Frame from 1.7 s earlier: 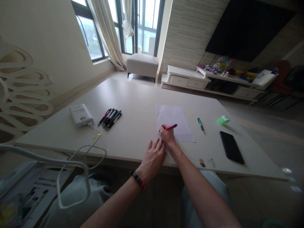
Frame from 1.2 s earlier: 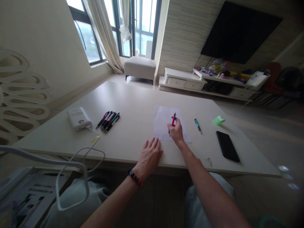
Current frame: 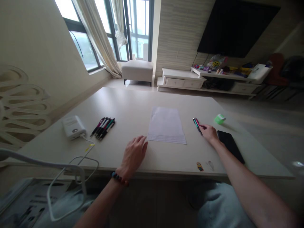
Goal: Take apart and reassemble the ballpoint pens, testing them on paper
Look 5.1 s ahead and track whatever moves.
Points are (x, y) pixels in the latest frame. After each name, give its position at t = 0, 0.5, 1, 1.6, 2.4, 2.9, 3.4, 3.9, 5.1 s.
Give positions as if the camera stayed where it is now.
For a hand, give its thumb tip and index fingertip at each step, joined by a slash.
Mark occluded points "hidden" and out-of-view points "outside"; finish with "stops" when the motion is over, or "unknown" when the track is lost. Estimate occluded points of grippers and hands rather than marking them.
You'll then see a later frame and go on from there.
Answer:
green ballpoint pen (barrel): (109, 127) (110, 124) (125, 125) (156, 146) (156, 149) (156, 148) (151, 149) (155, 148) (150, 146)
left hand: (145, 143)/(146, 137) (108, 131)/(104, 131) (132, 130)/(131, 133) (154, 147)/(155, 141) (154, 150)/(156, 154) (155, 153)/(159, 150) (156, 151)/(157, 152) (157, 149)/(158, 151) (152, 148)/(154, 146)
right hand: (200, 127)/(199, 126) (202, 125)/(201, 125) (182, 131)/(180, 135) (163, 147)/(168, 157) (159, 146)/(166, 156) (160, 142)/(166, 153) (159, 142)/(163, 156) (159, 139)/(165, 152) (158, 142)/(159, 146)

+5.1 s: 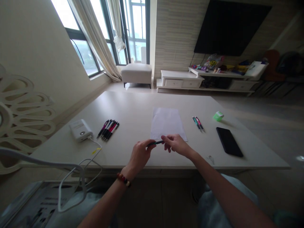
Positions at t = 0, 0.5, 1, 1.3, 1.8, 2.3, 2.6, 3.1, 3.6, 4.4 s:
green ballpoint pen (barrel): (153, 144) (154, 145) (155, 145) (158, 145) (159, 146) (159, 147) (158, 145) (157, 146) (160, 149) (160, 149)
black pen grip section with silver tip: (160, 142) (161, 143) (162, 141) (164, 139) (169, 135) (183, 126) (177, 130) (174, 142) hidden hidden
thin pen ink refill: hidden hidden hidden hidden (164, 141) (166, 139) (162, 138) (160, 136) (162, 141) (164, 138)
left hand: (155, 145)/(157, 143) (156, 146)/(159, 144) (158, 146)/(160, 145) (162, 144)/(162, 146) (163, 144)/(163, 147) (163, 145)/(163, 148) (160, 144)/(161, 147) (159, 142)/(160, 146) (164, 145)/(165, 150) (164, 146)/(165, 151)
right hand: (161, 139)/(162, 143) (162, 140)/(163, 142) (164, 140)/(165, 139) (165, 139)/(166, 134) (171, 133)/(171, 126) (183, 124)/(183, 121) (176, 126)/(176, 126) (172, 137)/(172, 134) (165, 136)/(165, 138) (164, 143)/(163, 143)

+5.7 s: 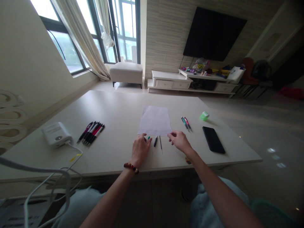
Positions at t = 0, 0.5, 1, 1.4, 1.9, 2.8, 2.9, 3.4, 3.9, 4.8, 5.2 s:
green ballpoint pen (barrel): (148, 140) (148, 144) (148, 144) (148, 144) (146, 144) (150, 148) (150, 148) (148, 149) (140, 145) (142, 151) (143, 151)
thin pen ink refill: (161, 144) (161, 144) (161, 144) (161, 144) (161, 140) (161, 133) (160, 134) (153, 143) (143, 135) (147, 143) (150, 143)
left hand: (150, 139)/(148, 135) (153, 185)/(151, 192) (157, 207)/(154, 216) (150, 153)/(148, 157) (147, 147)/(145, 148) (150, 153)/(148, 156) (150, 153)/(149, 156) (149, 152)/(152, 150) (143, 143)/(145, 145) (147, 148)/(148, 152) (148, 149)/(150, 153)
right hand: (169, 135)/(169, 139) (157, 206)/(157, 209) unknown

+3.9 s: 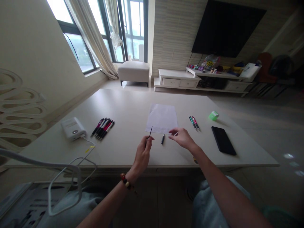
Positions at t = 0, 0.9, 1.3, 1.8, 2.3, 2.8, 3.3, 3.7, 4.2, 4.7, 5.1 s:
green ballpoint pen (barrel): (148, 141) (150, 147) (151, 148) (147, 147) (148, 146) (149, 147) (152, 147) (152, 146) (153, 145) stops
black pen grip section with silver tip: (163, 139) (163, 139) (163, 139) (163, 139) (163, 139) (166, 137) (173, 134) (160, 142) (162, 145) (164, 146) (165, 144)
thin pen ink refill: (151, 132) (155, 140) (158, 140) (154, 140) (154, 139) (156, 139) (159, 139) hidden hidden hidden hidden
left hand: (151, 139)/(153, 141) (155, 144)/(156, 148) (156, 146)/(158, 149) (152, 146)/(153, 149) (153, 144)/(154, 147) (155, 144)/(156, 147) (156, 145)/(157, 148) (157, 146)/(157, 147) (156, 147)/(156, 144) stops
right hand: (167, 137)/(167, 134) (167, 132)/(168, 132) (165, 136)/(166, 135) (159, 134)/(162, 138) (162, 136)/(166, 143) (164, 135)/(165, 140) (171, 130)/(172, 131) (161, 139)/(162, 141) (162, 140)/(168, 152) (164, 139)/(169, 154) (163, 140)/(166, 150)

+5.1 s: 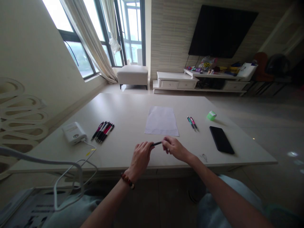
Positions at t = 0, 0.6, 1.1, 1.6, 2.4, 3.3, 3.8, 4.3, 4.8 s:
green ballpoint pen (barrel): (152, 145) (154, 146) (154, 146) (154, 146) (190, 121) (165, 134) (163, 133) (167, 126) (194, 121)
black pen grip section with silver tip: (158, 143) (159, 145) (158, 145) (145, 136) (181, 131) hidden hidden hidden hidden
left hand: (154, 148)/(154, 146) (155, 148)/(156, 146) (155, 148)/(156, 146) (150, 138)/(153, 141) (161, 150)/(159, 141) (154, 163)/(162, 152) (154, 163)/(162, 152) (153, 167)/(159, 149) (159, 173)/(158, 146)
right hand: (161, 141)/(164, 151) (162, 141)/(167, 155) (161, 142)/(165, 151) (157, 154)/(152, 144) (195, 112)/(193, 119) (157, 137)/(156, 140) (157, 138)/(156, 141) (162, 131)/(163, 125) (192, 124)/(196, 116)

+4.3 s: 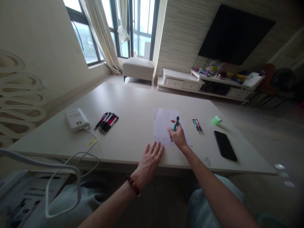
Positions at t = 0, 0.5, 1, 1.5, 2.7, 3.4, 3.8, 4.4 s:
green ballpoint pen (barrel): (176, 125) (201, 123) stops
white ballpoint pen with black grip: hidden (115, 121) (115, 121) (115, 120) (165, 139) (165, 140) stops
left hand: (156, 164)/(164, 147) (162, 170)/(163, 144) (116, 127)/(115, 125) (111, 127)/(108, 127) (158, 140)/(160, 139) (158, 143)/(158, 141) (161, 146)/(157, 153) (159, 147)/(160, 144)
right hand: (169, 129)/(170, 123) (198, 126)/(202, 118) (203, 127)/(203, 125) (205, 124)/(204, 123) (167, 138)/(164, 145) (168, 135)/(172, 145) (167, 138)/(172, 145) (166, 135)/(171, 144)

